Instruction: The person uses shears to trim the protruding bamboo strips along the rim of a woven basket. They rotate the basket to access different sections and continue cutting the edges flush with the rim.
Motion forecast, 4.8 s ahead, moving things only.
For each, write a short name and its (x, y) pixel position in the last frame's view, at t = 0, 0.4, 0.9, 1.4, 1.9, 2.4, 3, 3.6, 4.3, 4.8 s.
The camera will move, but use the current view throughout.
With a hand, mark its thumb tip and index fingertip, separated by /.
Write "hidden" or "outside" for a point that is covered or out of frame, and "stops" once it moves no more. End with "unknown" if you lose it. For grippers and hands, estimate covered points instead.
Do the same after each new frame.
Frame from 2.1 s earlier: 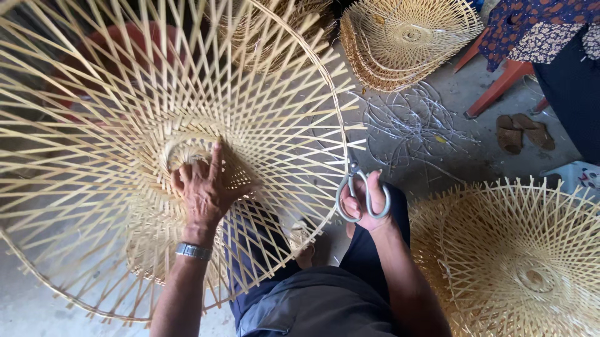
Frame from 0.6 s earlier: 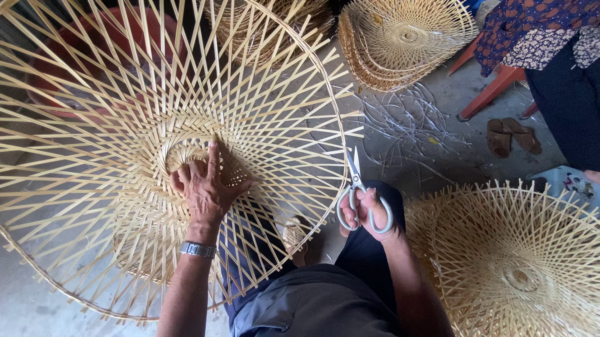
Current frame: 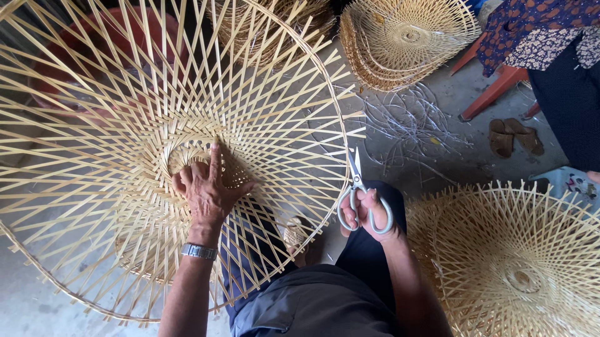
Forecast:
large round woven bamboo basket: (190, 161) (191, 161) (196, 165) (178, 155) (148, 140) (116, 132) (123, 121) (146, 141) (198, 137) (251, 136)
grey-handled metal shears: (360, 193) (360, 194) (360, 189) (388, 190) (393, 198) (388, 206) (376, 216) (366, 212) (384, 214) (401, 220)
left hand: (255, 189)/(216, 144) (255, 189)/(217, 145) (262, 191)/(217, 149) (248, 184)/(206, 139) (234, 178)/(193, 127) (214, 186)/(163, 115) (210, 179)/(163, 100) (222, 184)/(178, 116) (246, 192)/(232, 124) (281, 192)/(277, 132)
right hand: (377, 192)/(345, 206) (376, 194)/(345, 208) (376, 191)/(346, 204) (393, 181)/(383, 209) (397, 190)/(392, 219) (401, 199)/(389, 231) (377, 218)/(366, 227) (354, 221)/(354, 212) (381, 221)/(397, 212) (403, 231)/(414, 215)

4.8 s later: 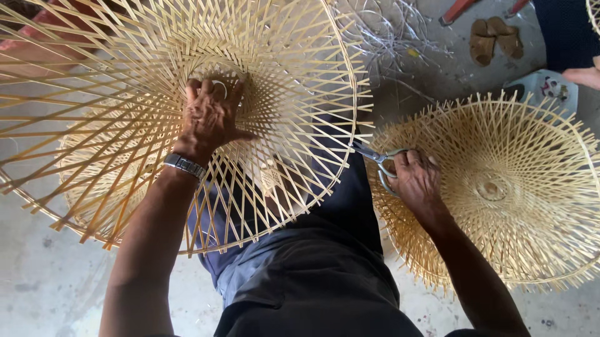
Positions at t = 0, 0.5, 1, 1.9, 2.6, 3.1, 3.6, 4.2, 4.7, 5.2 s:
grey-handled metal shears: (384, 162) (385, 163) (384, 166) (383, 164) (375, 163) (385, 161) (384, 164) (381, 165) (378, 164) (380, 181)
right hand: (386, 174)/(397, 156) (388, 172)/(403, 156) (401, 162)/(405, 154) (393, 166)/(405, 155) (382, 163)/(393, 148) (390, 167)/(408, 152) (391, 171)/(408, 152) (396, 163)/(405, 154) (399, 162)/(406, 165) (371, 192)/(390, 199)

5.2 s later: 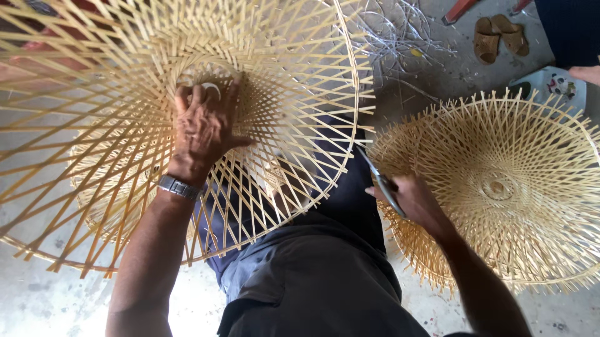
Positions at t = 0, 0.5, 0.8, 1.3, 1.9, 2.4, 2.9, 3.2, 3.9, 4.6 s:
large round woven bamboo basket: (204, 84) (182, 90) (174, 88) (213, 65) (220, 60) (219, 63) (224, 63) (222, 68) (173, 91) (167, 90)
grey-handled metal shears: (381, 182) (385, 175) (375, 177) (391, 164) (385, 158) (385, 158) (378, 156) (378, 160) (398, 127) (391, 108)
left hand: (257, 148)/(239, 70) (242, 148)/(214, 70) (244, 144)/(206, 68) (260, 138)/(244, 64) (263, 132)/(251, 56) (264, 135)/(250, 60) (264, 136)/(254, 62) (263, 137)/(251, 64) (246, 139)/(202, 64) (244, 137)/(193, 66)
right hand: (372, 194)/(391, 201) (373, 188)/(380, 189) (378, 177)/(366, 195) (394, 176)/(413, 166) (394, 168)/(408, 148) (393, 161)/(410, 146) (397, 157)/(402, 163) (399, 160)/(404, 167) (382, 134)/(373, 120) (368, 120)/(361, 102)

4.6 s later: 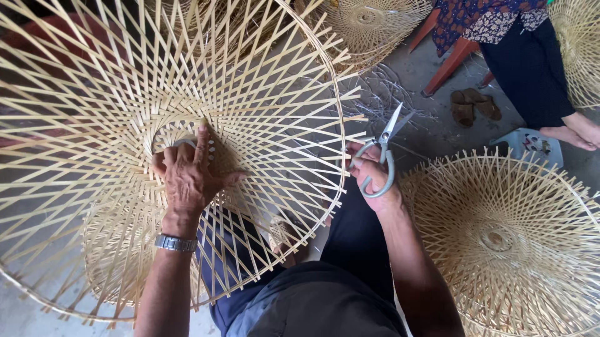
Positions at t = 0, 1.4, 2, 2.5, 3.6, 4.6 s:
large round woven bamboo basket: (182, 142) (184, 171) stops
grey-handled metal shears: (381, 154) (378, 154) (378, 152) (379, 148) (378, 138) (374, 159)
left hand: (248, 181)/(205, 121) (252, 194)/(204, 147) (252, 195)/(204, 150) stops
right hand: (361, 165)/(354, 149) (352, 155)/(358, 146) (355, 154)/(360, 149) (362, 166)/(358, 153) (358, 161)/(358, 150) (354, 170)/(354, 160)

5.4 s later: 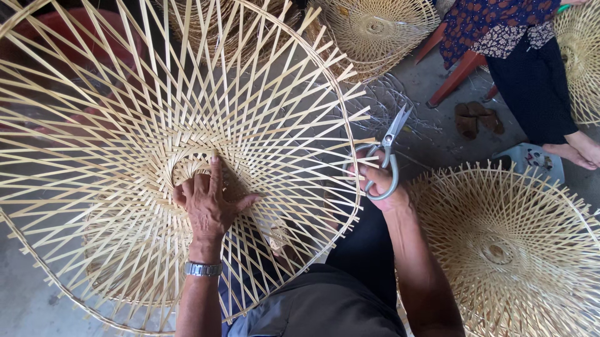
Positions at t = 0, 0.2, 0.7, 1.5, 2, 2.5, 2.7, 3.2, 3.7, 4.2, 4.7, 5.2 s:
large round woven bamboo basket: (197, 172) (197, 172) (201, 171) (196, 172) (196, 172) (198, 172) (197, 172) (189, 163) (192, 153) (194, 156) stops
grey-handled metal shears: (385, 154) (386, 155) (382, 156) (387, 156) (386, 153) (387, 151) (391, 149) (377, 186) (358, 188) (354, 179) stops
left hand: (261, 201)/(216, 157) (261, 201)/(216, 158) (264, 200)/(220, 155) (259, 199)/(215, 154) (260, 200)/(215, 155) (262, 200)/(217, 155) (262, 201)/(216, 156) (251, 192)/(209, 145) (253, 184)/(216, 132) (253, 190)/(218, 138) stops
right hand: (366, 172)/(359, 159) (364, 170)/(362, 159) (364, 176)/(360, 160) (362, 163)/(364, 162) (363, 167)/(363, 157) (368, 167)/(372, 155) (373, 159)/(370, 155) (364, 192)/(364, 185) (347, 187)/(351, 183) (343, 176)/(348, 174) (342, 175)/(349, 175) (348, 179)/(351, 176)

